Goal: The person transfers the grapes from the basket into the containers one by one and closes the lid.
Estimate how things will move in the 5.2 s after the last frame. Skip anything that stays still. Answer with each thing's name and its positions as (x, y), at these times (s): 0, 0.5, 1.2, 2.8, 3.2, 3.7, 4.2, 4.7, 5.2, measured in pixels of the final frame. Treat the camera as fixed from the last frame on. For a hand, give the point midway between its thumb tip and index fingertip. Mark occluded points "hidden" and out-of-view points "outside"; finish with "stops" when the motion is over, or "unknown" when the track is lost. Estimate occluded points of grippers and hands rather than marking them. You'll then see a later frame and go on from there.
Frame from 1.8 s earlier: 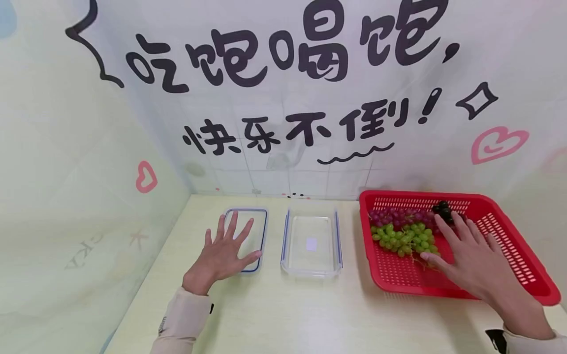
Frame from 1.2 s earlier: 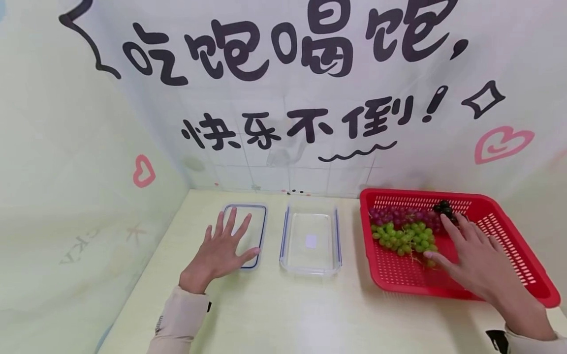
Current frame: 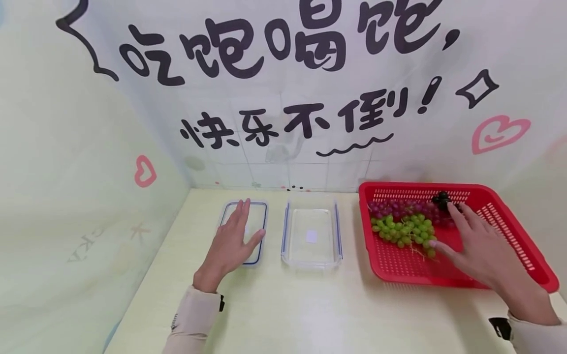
small black grape bunch: (441, 200) (441, 200) (441, 200) (442, 200) (440, 200) (442, 200) (436, 183) (403, 166) (364, 173)
left hand: (248, 215) (255, 213) (266, 219) (277, 226) stops
right hand: (429, 223) (431, 218) (434, 207) (433, 202) (434, 206) (438, 203) (432, 184) (398, 166) (359, 173)

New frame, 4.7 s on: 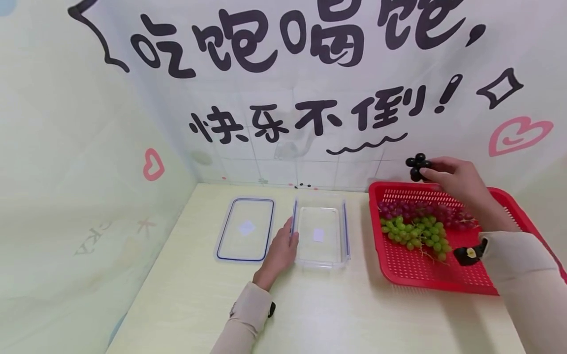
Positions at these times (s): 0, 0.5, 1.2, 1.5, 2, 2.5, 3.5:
small black grape bunch: (418, 166) (377, 172) (333, 189) (321, 197) (309, 207) (307, 209) (305, 213)
right hand: (412, 166) (372, 173) (328, 188) (315, 195) (303, 205) (301, 206) (315, 193)

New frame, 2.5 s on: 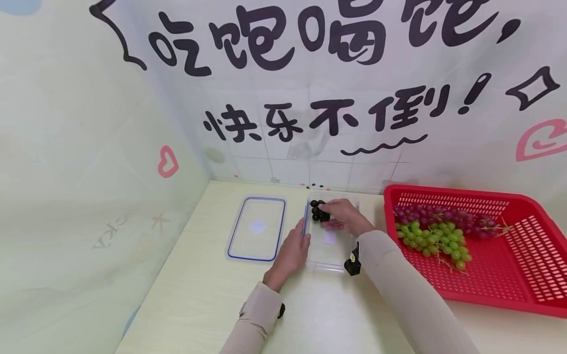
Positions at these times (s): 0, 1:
right hand: (313, 207) (328, 194)

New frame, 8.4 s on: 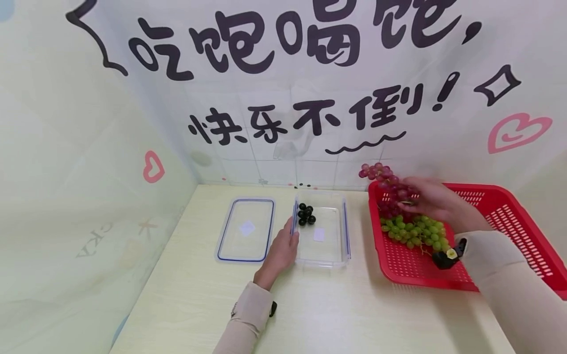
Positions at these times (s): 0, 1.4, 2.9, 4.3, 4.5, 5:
red grape bunch: (386, 181) (343, 188) (316, 210) (322, 223) stops
right hand: (389, 181) (342, 186) (314, 208) (317, 208) (321, 204) (333, 194)

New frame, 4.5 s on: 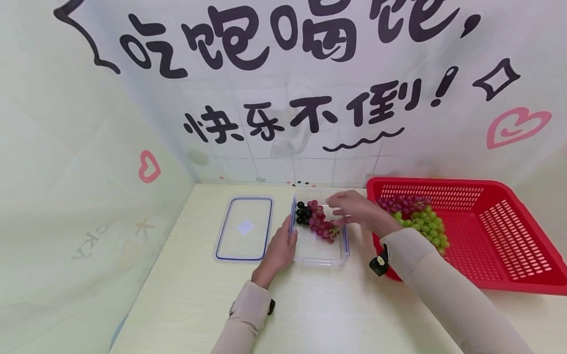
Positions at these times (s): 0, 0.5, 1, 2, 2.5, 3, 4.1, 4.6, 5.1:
right hand: (319, 202) (331, 192) (352, 184) (404, 180) unknown

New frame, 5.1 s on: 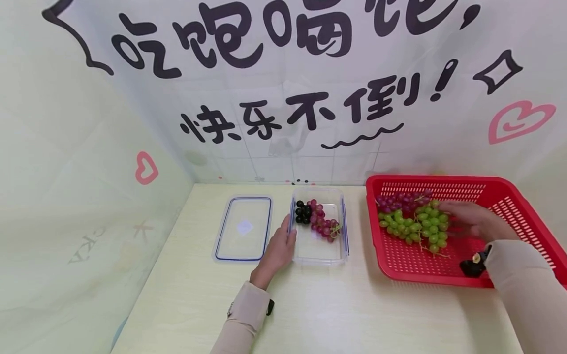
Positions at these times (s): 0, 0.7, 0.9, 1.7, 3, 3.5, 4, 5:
green grape bunch: (433, 226) (443, 222) (446, 221) (453, 211) (427, 194) (406, 193) (380, 195) (346, 206)
right hand: (427, 205) (432, 200) (435, 199) (441, 192) (419, 174) (396, 170) (371, 171) (336, 187)

